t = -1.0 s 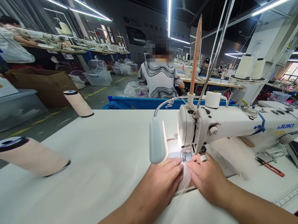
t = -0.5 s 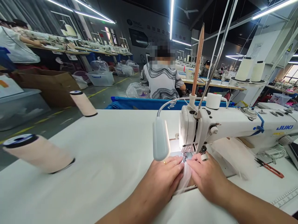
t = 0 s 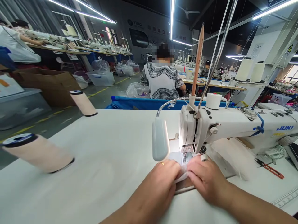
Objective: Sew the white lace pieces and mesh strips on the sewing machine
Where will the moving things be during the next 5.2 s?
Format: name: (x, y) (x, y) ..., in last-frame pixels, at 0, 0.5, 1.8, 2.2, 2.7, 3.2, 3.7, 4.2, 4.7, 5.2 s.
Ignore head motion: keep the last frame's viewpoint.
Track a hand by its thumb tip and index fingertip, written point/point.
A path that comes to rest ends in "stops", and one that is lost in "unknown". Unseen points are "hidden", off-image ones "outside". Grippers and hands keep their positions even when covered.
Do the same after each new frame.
sheer white mesh fabric piece: (183, 175) (182, 173) (186, 171) (186, 171) (185, 167) (183, 165) (190, 171) (188, 173) stops
left hand: (170, 179)/(172, 186) (174, 172)/(182, 177) unknown
right hand: (192, 171)/(190, 180) (190, 173)/(189, 182) (198, 171)/(190, 176) (199, 171)/(190, 175) (196, 168)/(188, 167) (197, 165)/(188, 161) (206, 165)/(198, 169) (198, 173)/(193, 176) (195, 174)/(189, 174) (194, 175)/(189, 178)

